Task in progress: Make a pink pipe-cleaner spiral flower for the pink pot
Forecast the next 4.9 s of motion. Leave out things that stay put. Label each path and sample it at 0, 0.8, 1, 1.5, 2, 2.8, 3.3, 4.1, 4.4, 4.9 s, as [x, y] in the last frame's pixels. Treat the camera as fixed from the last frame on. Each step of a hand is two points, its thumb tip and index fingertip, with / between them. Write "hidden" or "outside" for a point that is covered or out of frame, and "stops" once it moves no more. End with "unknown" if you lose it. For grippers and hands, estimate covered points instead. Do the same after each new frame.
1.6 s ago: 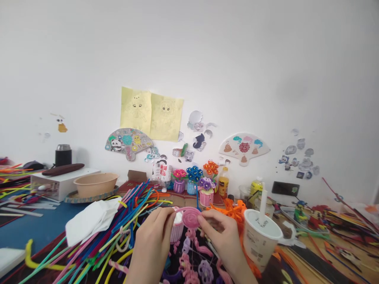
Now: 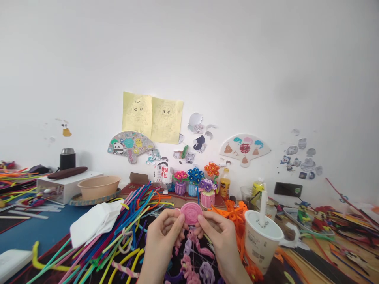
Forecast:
pink pipe-cleaner spiral: [191, 214] [194, 219] [193, 219] [190, 218] [190, 219] [190, 218] [191, 215] [194, 225] stops
left hand: [186, 216]/[183, 221] [188, 216]/[184, 228] [186, 215]/[184, 227] [185, 217]/[183, 225] [183, 216]/[181, 224] [182, 218]/[180, 228] [186, 219]/[185, 225] [189, 222]/[186, 231] stops
right hand: [197, 217]/[195, 219] [197, 227]/[197, 225] [195, 225]/[195, 225] [193, 224]/[191, 224] [191, 226]/[189, 228] [192, 222]/[189, 229] [191, 220]/[187, 226] [197, 226]/[196, 229] [194, 229]/[195, 230] [194, 228]/[195, 229]

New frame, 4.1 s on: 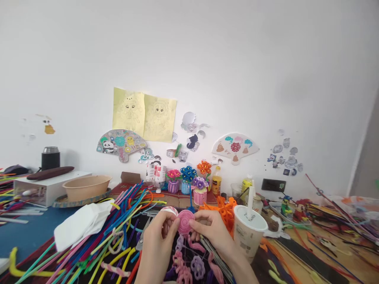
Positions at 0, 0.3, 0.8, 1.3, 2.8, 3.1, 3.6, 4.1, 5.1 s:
pink pipe-cleaner spiral: [185, 222] [184, 223] [185, 224] [185, 222] [186, 224] [186, 226] [186, 229] [185, 230] [186, 235]
left hand: [181, 219]/[177, 228] [179, 219]/[176, 227] [179, 221]/[179, 227] [180, 220]/[180, 225] [180, 220]/[180, 228] [180, 222]/[180, 231] [181, 226]/[183, 233] [180, 227]/[182, 234] [177, 230]/[184, 237]
right hand: [189, 222]/[188, 225] [186, 226]/[186, 227] [186, 224]/[187, 226] [187, 220]/[187, 223] [191, 219]/[188, 225] [187, 223]/[187, 220] [187, 222]/[190, 222] [190, 223]/[190, 225] [184, 231]/[187, 234]

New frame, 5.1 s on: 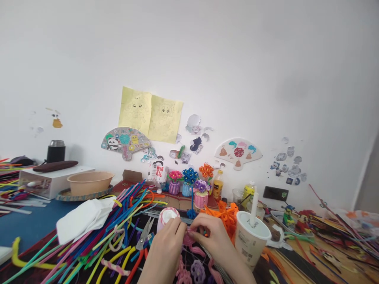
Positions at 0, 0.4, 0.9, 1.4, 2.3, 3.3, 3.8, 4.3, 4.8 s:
pink pipe-cleaner spiral: [188, 237] [187, 235] [187, 227] [182, 229] [187, 229] [186, 229] [186, 229] [186, 230] [186, 227]
left hand: [179, 231]/[186, 239] [179, 226]/[183, 233] [180, 223]/[184, 218] [173, 225]/[180, 220] [180, 229]/[185, 222] [180, 230]/[185, 220] [181, 232]/[187, 222] [180, 229]/[186, 221] [178, 226]/[181, 214]
right hand: [186, 232]/[189, 236] [186, 227]/[189, 233] [189, 220]/[188, 224] [185, 224]/[185, 228] [188, 220]/[187, 226] [186, 220]/[187, 226] [187, 219]/[187, 224] [186, 219]/[184, 224] [192, 218]/[187, 217]

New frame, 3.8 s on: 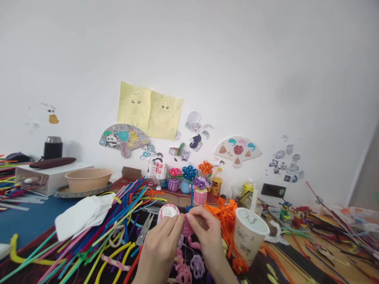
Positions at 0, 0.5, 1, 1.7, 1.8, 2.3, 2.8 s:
left hand: [181, 228]/[187, 219] [181, 226]/[186, 218] [178, 222]/[181, 211] [181, 219]/[188, 220] [182, 219]/[187, 219] [178, 221]/[186, 215] [176, 217]/[179, 216]

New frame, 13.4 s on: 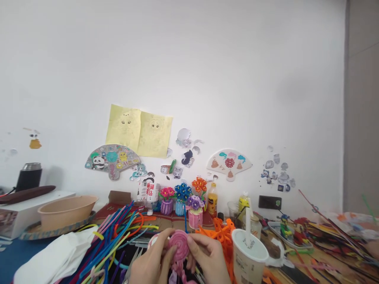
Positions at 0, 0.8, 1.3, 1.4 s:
pink pipe-cleaner spiral: [179, 245] [177, 254] stops
right hand: [187, 238]/[179, 243] [185, 243]/[180, 253] [181, 247]/[177, 258] [181, 246]/[177, 258]

